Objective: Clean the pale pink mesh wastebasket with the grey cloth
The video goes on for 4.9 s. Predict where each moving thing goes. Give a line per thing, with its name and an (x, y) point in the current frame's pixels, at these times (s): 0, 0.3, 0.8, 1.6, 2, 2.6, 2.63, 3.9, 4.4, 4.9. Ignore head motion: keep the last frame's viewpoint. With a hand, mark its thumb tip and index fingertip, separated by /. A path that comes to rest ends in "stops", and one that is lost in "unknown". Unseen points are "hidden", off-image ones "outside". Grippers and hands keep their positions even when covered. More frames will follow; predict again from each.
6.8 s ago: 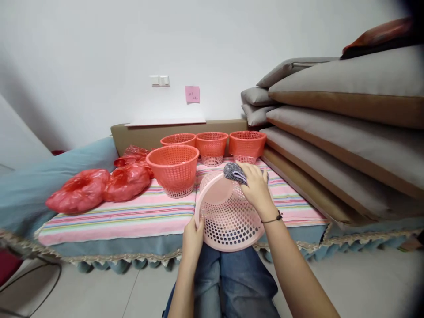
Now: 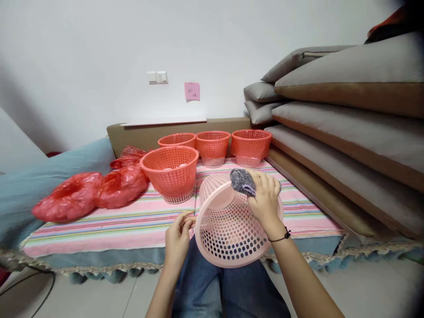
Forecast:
pale pink mesh wastebasket: (235, 221) (234, 221) (237, 221) (234, 220) (234, 219) (236, 218) (236, 218) (238, 215) (246, 217) (236, 217)
grey cloth: (244, 182) (244, 182) (231, 192) (249, 184) (250, 184) (255, 183) (255, 183) (266, 181) (234, 188) (279, 196)
left hand: (193, 219)/(193, 214) (195, 220)/(195, 223) (203, 224)/(205, 204) (187, 220)/(187, 220) (190, 221)/(186, 218) (198, 218)/(193, 213) (198, 218)/(193, 213) (208, 221)/(204, 207) (214, 215)/(221, 191) (203, 219)/(206, 200)
right hand: (254, 193)/(246, 171) (253, 193)/(247, 172) (234, 204)/(215, 185) (258, 195)/(251, 174) (259, 195)/(253, 173) (263, 195)/(258, 172) (263, 195)/(258, 172) (271, 193)/(270, 174) (239, 199)/(218, 177) (275, 203)/(289, 185)

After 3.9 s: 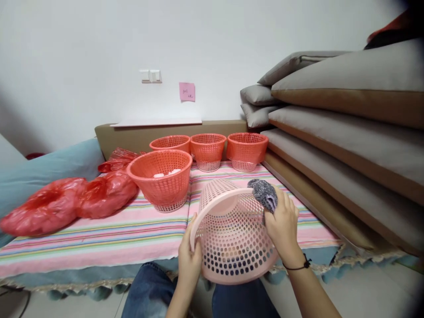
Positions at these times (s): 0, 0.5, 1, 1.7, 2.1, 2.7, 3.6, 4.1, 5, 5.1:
pale pink mesh wastebasket: (233, 231) (242, 237) (232, 234) (241, 237) (236, 232) (238, 225) (232, 220) (229, 221) (229, 208) (230, 210)
grey cloth: (264, 193) (230, 203) (278, 210) (231, 207) (218, 212) (279, 200) (228, 184) (271, 196) (267, 191) (271, 195)
left hand: (201, 237)/(197, 221) (207, 231)/(215, 204) (195, 236)/(199, 213) (203, 239)/(210, 213) (197, 240)/(200, 221) (211, 229)/(219, 207) (202, 207)/(213, 186) (191, 223)/(190, 204) (196, 215)/(192, 198) (197, 218)/(196, 199)
right hand: (270, 207)/(268, 186) (235, 215)/(212, 191) (274, 218)/(288, 198) (231, 212)/(215, 195) (215, 216)/(201, 202) (280, 209)/(286, 192) (229, 185)/(215, 175) (274, 205)/(276, 186) (269, 197)/(272, 186) (270, 200)/(273, 191)

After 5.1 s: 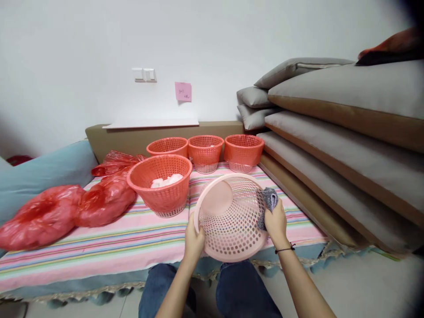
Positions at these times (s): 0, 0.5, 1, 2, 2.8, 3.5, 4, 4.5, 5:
pale pink mesh wastebasket: (232, 217) (234, 226) (230, 228) (228, 223) (236, 223) (236, 224) (234, 224) (232, 218) (235, 224)
grey cloth: (269, 201) (233, 195) (263, 194) (259, 190) (236, 191) (261, 194) (243, 191) (269, 231) (239, 192)
left hand: (201, 226)/(199, 207) (203, 219)/(215, 198) (194, 226)/(190, 214) (196, 225)/(188, 211) (206, 218)/(214, 197) (202, 231)/(208, 206) (203, 222)/(205, 205) (203, 229)/(199, 215) (202, 223)/(208, 203)
right hand: (268, 207)/(271, 197) (239, 197)/(225, 184) (265, 205)/(266, 188) (263, 198)/(261, 183) (242, 194)/(229, 183) (265, 202)/(260, 186) (252, 198)/(242, 182) (266, 221)/(271, 216) (246, 197)/(233, 182)

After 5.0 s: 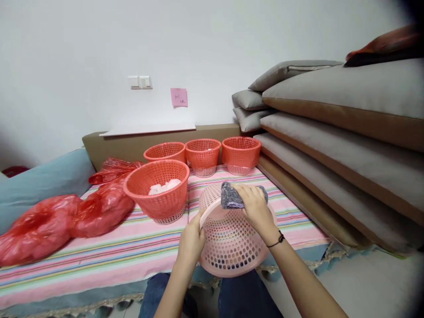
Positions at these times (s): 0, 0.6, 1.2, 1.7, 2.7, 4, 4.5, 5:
pale pink mesh wastebasket: (235, 230) (237, 225) (236, 229) (231, 229) (233, 218) (235, 228) (239, 229) (234, 225)
grey cloth: (237, 196) (276, 236) (241, 195) (271, 219) (267, 240) (272, 210) (247, 199) (276, 231)
left hand: (201, 229)/(206, 208) (207, 241)/(207, 224) (200, 228)/(204, 206) (198, 236)/(202, 218) unknown
right hand: (244, 201)/(231, 186) (272, 226)/(276, 216) (249, 200)/(238, 184) (267, 217)/(271, 207) (263, 227)/(264, 219) (269, 214)/(268, 200) (255, 205)/(245, 188) (271, 226)/(278, 218)

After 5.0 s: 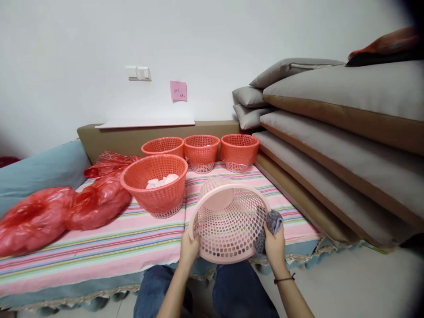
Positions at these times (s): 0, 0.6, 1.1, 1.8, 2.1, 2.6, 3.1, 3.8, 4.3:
pale pink mesh wastebasket: (230, 221) (235, 225) (231, 221) (231, 223) (230, 224) (237, 237) (227, 230) (233, 235) (232, 226)
grey cloth: (270, 227) (243, 195) (270, 231) (253, 195) (272, 220) (235, 192) (269, 208) (243, 202) (276, 226)
left hand: (199, 233)/(200, 217) (200, 227)/(202, 208) unknown
right hand: (266, 222)/(272, 215) (250, 202)/(242, 185) (265, 222)/(270, 217) (258, 206)/(254, 188) (265, 216)/(272, 210) (241, 193)/(228, 180) (265, 210)/(269, 200) (253, 212)/(239, 193) (270, 222)/(275, 215)

